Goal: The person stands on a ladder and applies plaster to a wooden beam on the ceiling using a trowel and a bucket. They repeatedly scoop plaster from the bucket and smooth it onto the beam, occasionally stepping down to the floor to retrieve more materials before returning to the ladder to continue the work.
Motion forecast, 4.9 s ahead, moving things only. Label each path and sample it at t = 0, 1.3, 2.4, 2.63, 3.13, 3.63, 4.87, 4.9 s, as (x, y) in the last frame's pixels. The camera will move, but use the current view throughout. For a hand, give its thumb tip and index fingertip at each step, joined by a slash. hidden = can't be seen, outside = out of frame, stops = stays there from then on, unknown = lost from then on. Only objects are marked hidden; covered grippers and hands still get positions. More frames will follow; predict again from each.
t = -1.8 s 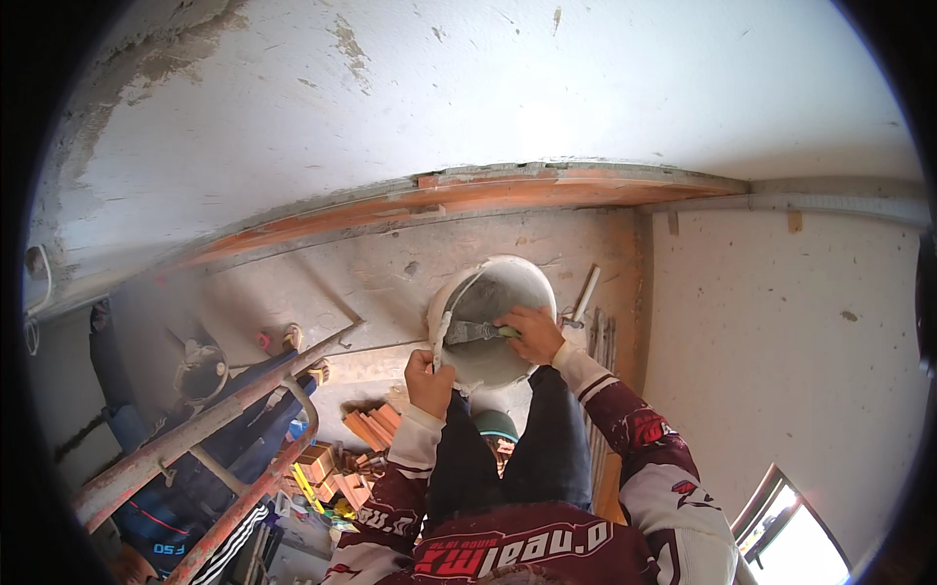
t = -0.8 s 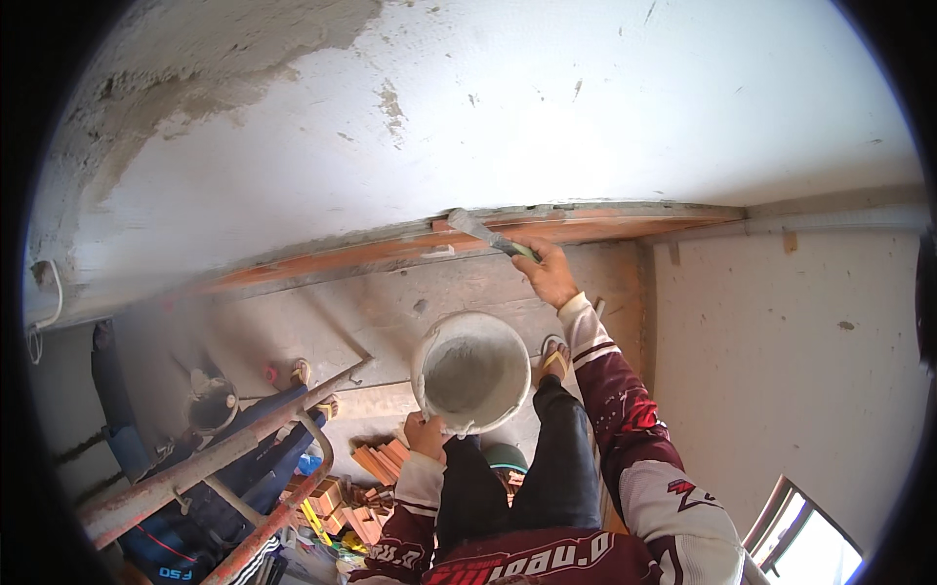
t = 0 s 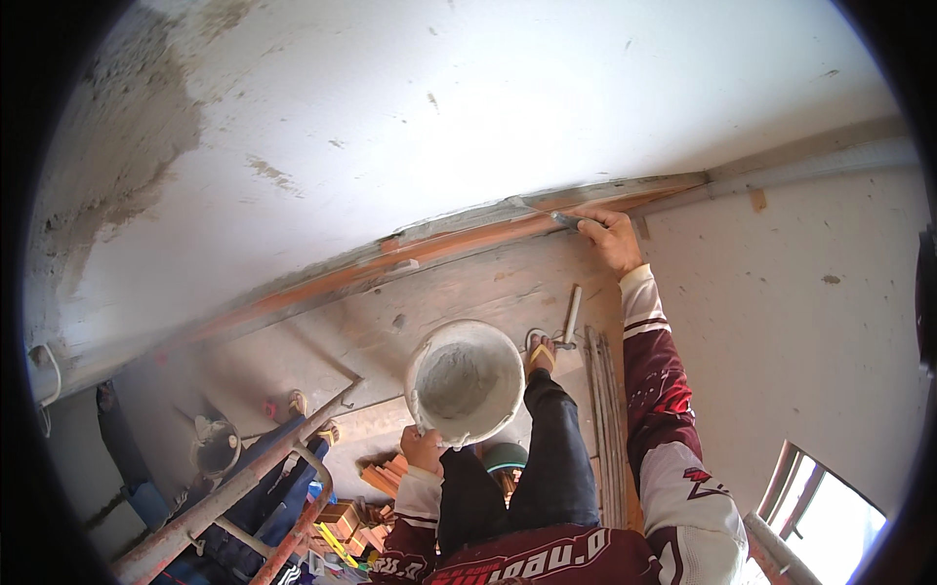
plaster bucket: (464, 382) (468, 378) (468, 385) (493, 381) (529, 393) (518, 397) (435, 385) (434, 379)
green-handled putty knife: (553, 216) (604, 222) (546, 228) (592, 216) (679, 207) (704, 209) (583, 224) (580, 226)
left hand: (436, 433)/(428, 425) (441, 428)/(432, 420) (443, 432)/(432, 426) (465, 430)/(454, 422) (501, 443)/(489, 433) (492, 450)/(480, 440) (416, 425)/(410, 419) (415, 420)/(409, 413)
right hand: (584, 226)/(576, 218) (628, 242)/(630, 226) (572, 246)/(575, 230) (617, 232)/(618, 218) (699, 226)/(700, 214) (699, 245)/(713, 230) (557, 253)/(587, 240) (554, 254)/(584, 241)

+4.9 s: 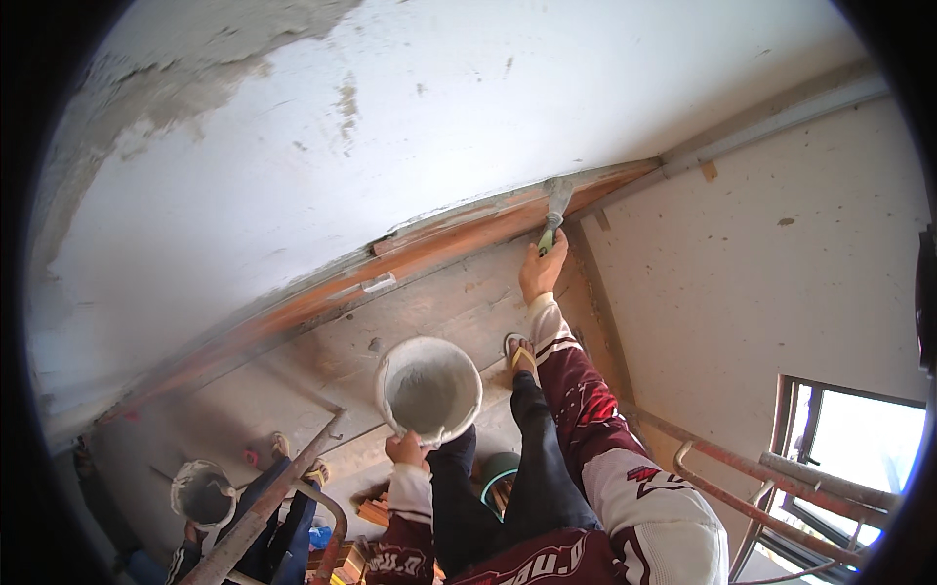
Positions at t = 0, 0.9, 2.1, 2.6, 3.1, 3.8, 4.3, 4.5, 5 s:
plaster bucket: (427, 390) (411, 324) (425, 424) (433, 440) (449, 443) (421, 498) (386, 520) (363, 520) (311, 542)
green-handled putty knife: (555, 216) (428, 266) (406, 269) (452, 239) (464, 344) (414, 534) (426, 349) (466, 330) (593, 307)
left hand: (416, 435)/(406, 430) (396, 368)/(395, 365) (418, 471)/(416, 469) (453, 490)/(445, 483) (486, 502)/(466, 498) (470, 553)/(462, 545) (441, 552)/(432, 556) (424, 551)/(415, 558) outside
right hand: (533, 245)/(559, 230) (420, 307)/(441, 279) (438, 289)/(433, 274) (489, 239)/(478, 242) (473, 339)/(461, 337) (428, 513)/(411, 525) (437, 330)/(425, 327) (480, 314)/(468, 309) (604, 298)/(593, 287)

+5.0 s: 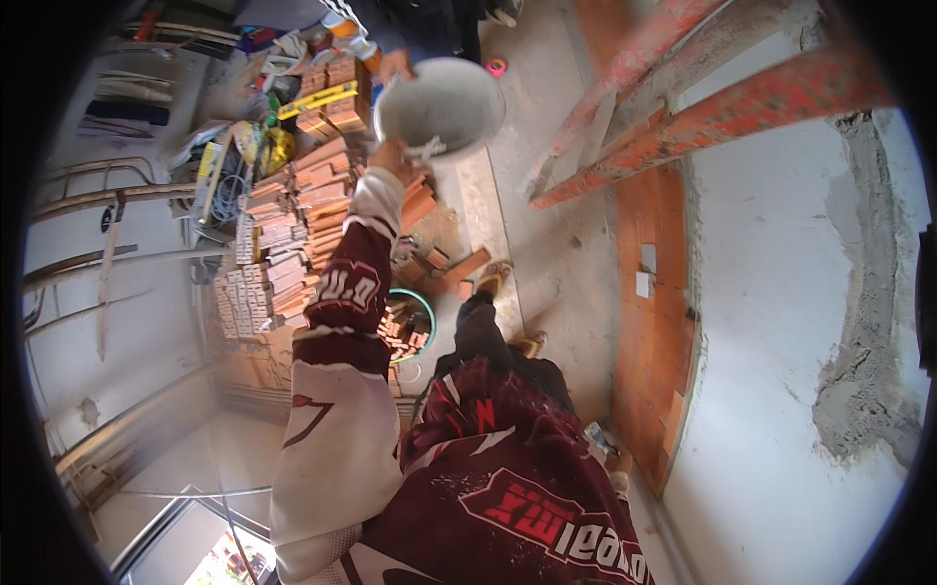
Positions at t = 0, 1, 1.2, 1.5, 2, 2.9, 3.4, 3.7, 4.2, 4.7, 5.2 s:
plaster bucket: (439, 110) (431, 49) (429, 37) (427, 20) (427, 20) (427, 20) hidden hidden hidden hidden hidden
green-handled putty knife: (602, 442) (599, 348) (605, 332) (595, 308) (484, 235) (546, 109) (563, 25) (531, 18) (566, 59) (545, 35) outside
left hand: (417, 128)/(411, 135) (443, 296)/(455, 319) (427, 303)/(435, 314) (432, 348)/(438, 364) (397, 276)/(403, 288) (380, 142)/(375, 143) (395, 132)/(393, 138) (385, 105)/(387, 111) (372, 75)/(373, 70) (396, 2)/(405, 1) (406, 17)/(410, 22)
right hand: (610, 451)/(614, 444) (611, 357)/(612, 350) (620, 345)/(622, 337) (606, 322)/(612, 312) (501, 248)/(508, 240) (547, 112)/(541, 119) (565, 24)/(565, 35) (537, 22)/(536, 26) (568, 56)/(563, 66) (545, 36)/(547, 44) outside

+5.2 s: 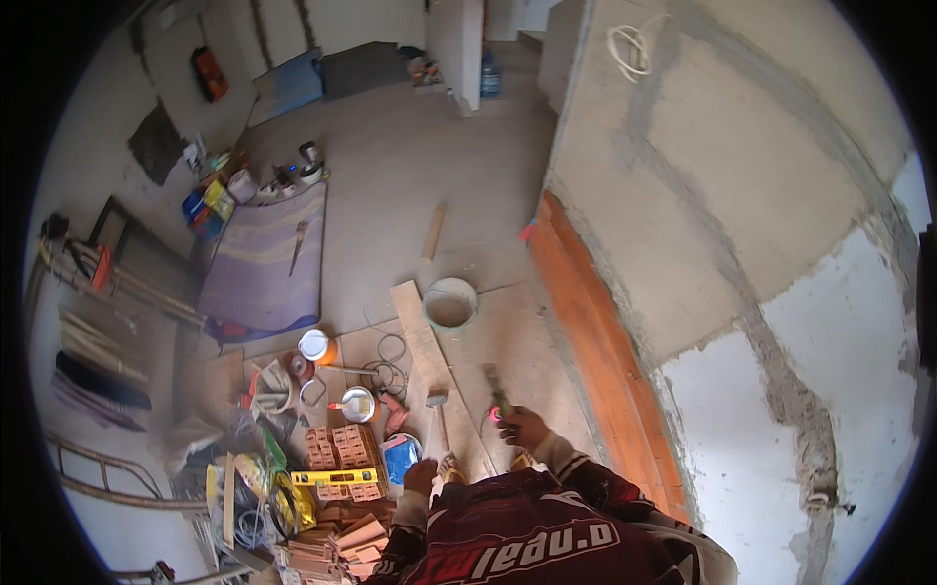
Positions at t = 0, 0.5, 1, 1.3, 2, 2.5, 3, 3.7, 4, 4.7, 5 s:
green-handled putty knife: (498, 392) hidden hidden hidden hidden (460, 286) (518, 299) (578, 412) (524, 512) (532, 490) (508, 496)
right hand: (505, 416)/(500, 412) (523, 489)/(521, 471) (554, 511)/(550, 524) (563, 506)/(564, 515) (605, 441)/(617, 435) (509, 435)/(506, 443) (519, 433)/(522, 438) (558, 422)/(566, 421) (505, 511)/(505, 518) (513, 489)/(511, 495) (492, 495)/(487, 500)

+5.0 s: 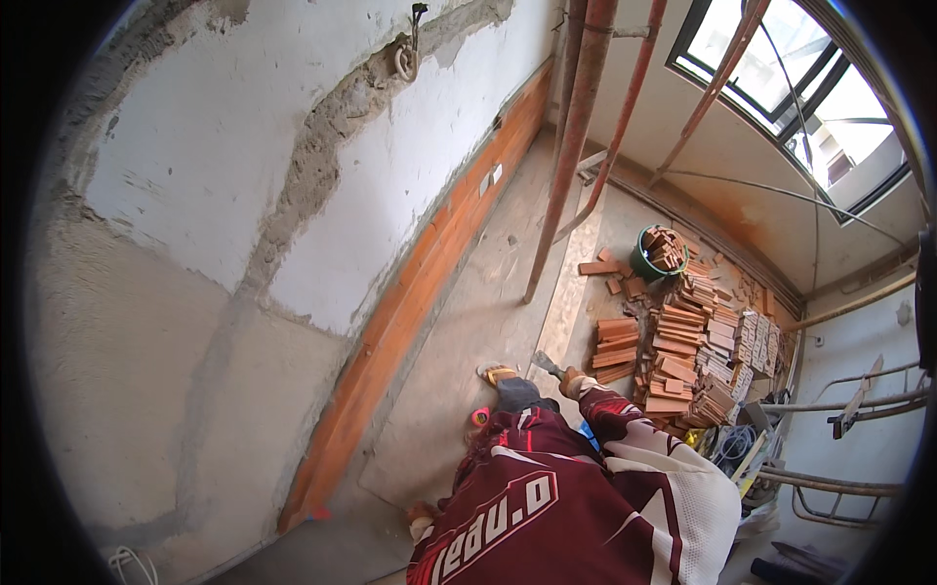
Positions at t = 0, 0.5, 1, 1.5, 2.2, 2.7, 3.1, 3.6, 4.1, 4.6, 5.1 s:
green-handled putty knife: (552, 367) (549, 356) (548, 366) (560, 365) (601, 344) (658, 302) (637, 354) (666, 244) (596, 184) (541, 114) (524, 100)
left hand: (419, 498)/(425, 503) (429, 497)/(433, 501) (424, 500)/(428, 504) (426, 493)/(428, 497) (436, 437)/(435, 442) (493, 327)/(489, 331) (522, 285)/(517, 289) (518, 255)/(513, 261) (532, 327)/(529, 337) (632, 246)/(628, 255) (658, 250)/(661, 259)
right hand: (563, 381)/(569, 378) (564, 376)/(568, 365) (565, 382)/(569, 373) (578, 382)/(581, 375) (608, 360)/(613, 356) (656, 321)/(664, 320) (636, 368)/(638, 373) (665, 259)/(671, 259) (607, 196)/(607, 193) (557, 117)/(551, 110) (537, 98)/(528, 93)

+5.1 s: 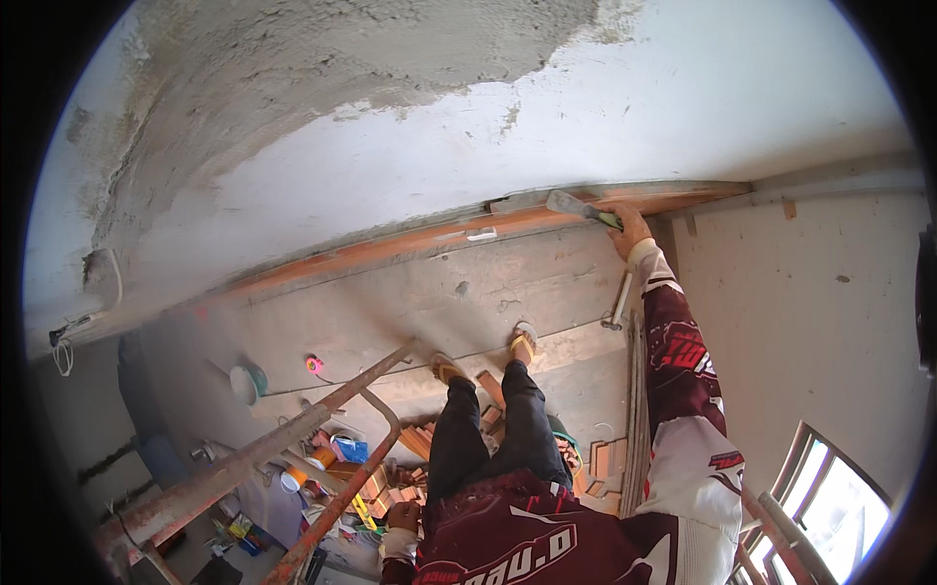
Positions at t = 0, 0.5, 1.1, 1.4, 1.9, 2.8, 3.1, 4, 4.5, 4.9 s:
green-handled putty knife: (584, 211) (553, 216) (519, 233) (505, 234) (533, 209) (566, 230) (517, 231) (524, 232) (626, 219) (561, 224)
left hand: (417, 504)/(416, 506) (418, 503)/(417, 503) (419, 498)/(419, 500) (422, 503)/(421, 505) (423, 502)/(422, 503) (413, 496)/(412, 498) (412, 501)/(411, 502) (405, 500)/(405, 502) (406, 497)/(405, 498) (397, 490)/(397, 493)
right hand: (610, 227)/(605, 206) (578, 235)/(576, 213) (542, 256)/(544, 237) (527, 256)/(529, 238) (559, 219)/(556, 204) (552, 257)/(573, 255) (500, 261)/(518, 257) (491, 265)/(511, 259) (604, 241)/(623, 243) (554, 252)/(574, 248)

